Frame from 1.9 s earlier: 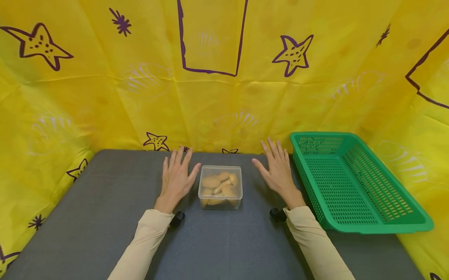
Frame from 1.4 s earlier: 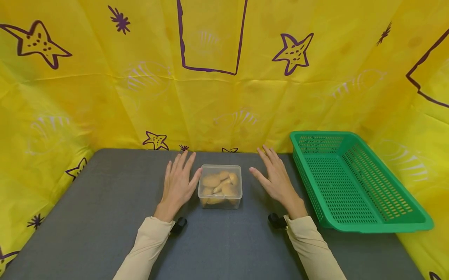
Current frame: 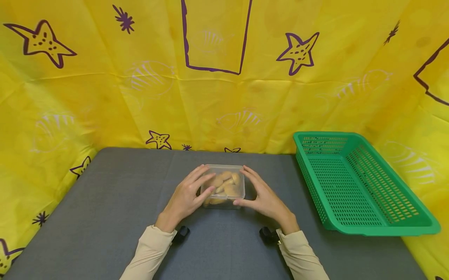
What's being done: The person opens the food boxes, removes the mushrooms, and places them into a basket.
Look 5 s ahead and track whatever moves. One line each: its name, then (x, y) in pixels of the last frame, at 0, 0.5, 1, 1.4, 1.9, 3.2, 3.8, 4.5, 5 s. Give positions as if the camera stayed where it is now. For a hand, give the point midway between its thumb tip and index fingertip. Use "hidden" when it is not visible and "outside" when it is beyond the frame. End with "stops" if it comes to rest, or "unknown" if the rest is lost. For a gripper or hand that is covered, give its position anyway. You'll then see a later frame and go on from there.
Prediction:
left hand: (212, 183) (217, 193) (220, 197) (220, 196) (221, 195) (222, 196) (222, 195) (215, 189) (209, 183)

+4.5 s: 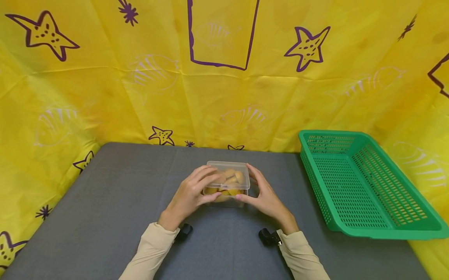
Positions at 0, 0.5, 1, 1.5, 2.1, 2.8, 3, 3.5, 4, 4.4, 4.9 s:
left hand: (218, 187) (212, 180) (211, 179) (208, 177) (209, 177) (209, 174) (209, 174) (208, 178) (208, 180) (208, 184) (209, 185)
right hand: (239, 180) (240, 183) (240, 186) (240, 182) (240, 180) (238, 181) (239, 181) (239, 183) (236, 181) (230, 185) (216, 183)

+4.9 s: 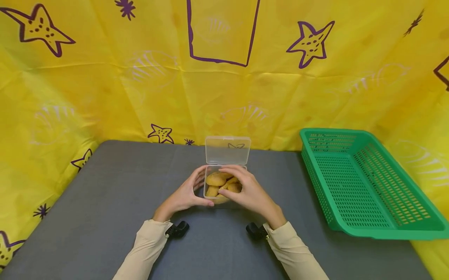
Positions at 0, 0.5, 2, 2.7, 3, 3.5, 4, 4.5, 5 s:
yellow-brown mushroom: (216, 180) (217, 181) (234, 172) (267, 168) (283, 169) (311, 176) (333, 182) (352, 188) (358, 194)
right hand: (216, 183) (208, 183) (232, 168) (267, 165) (286, 166) (314, 173) (336, 180) (357, 186) (362, 191)

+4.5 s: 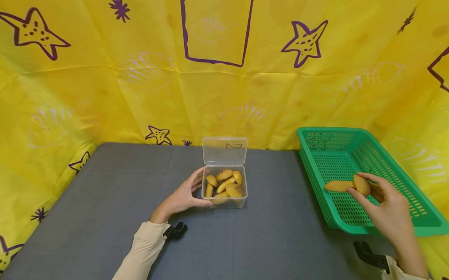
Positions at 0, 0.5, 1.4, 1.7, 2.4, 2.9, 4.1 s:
yellow-brown mushroom: (349, 186) (354, 192) (349, 201) (347, 204) (346, 207) (340, 201) hidden
right hand: (354, 184) (359, 189) (347, 201) (345, 202) (345, 204) (344, 199) (310, 192)

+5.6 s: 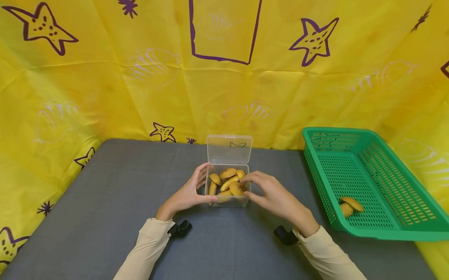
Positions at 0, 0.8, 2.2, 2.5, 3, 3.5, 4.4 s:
yellow-brown mushroom: (231, 193) (230, 193) (236, 175) (236, 176) (239, 174) (260, 173) (310, 173)
right hand: (239, 190) (229, 189) (237, 171) (234, 173) (238, 173) (260, 172) (313, 173)

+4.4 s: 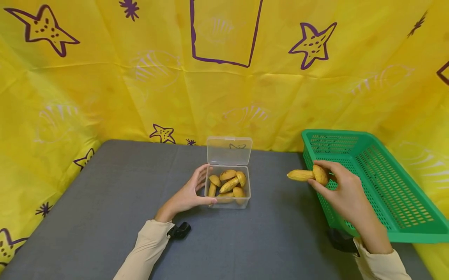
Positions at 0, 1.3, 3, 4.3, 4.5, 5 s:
yellow-brown mushroom: (309, 175) (357, 190) (345, 196) (331, 185) stops
right hand: (312, 174) (361, 190) (343, 197) (330, 188) (324, 189) (308, 188)

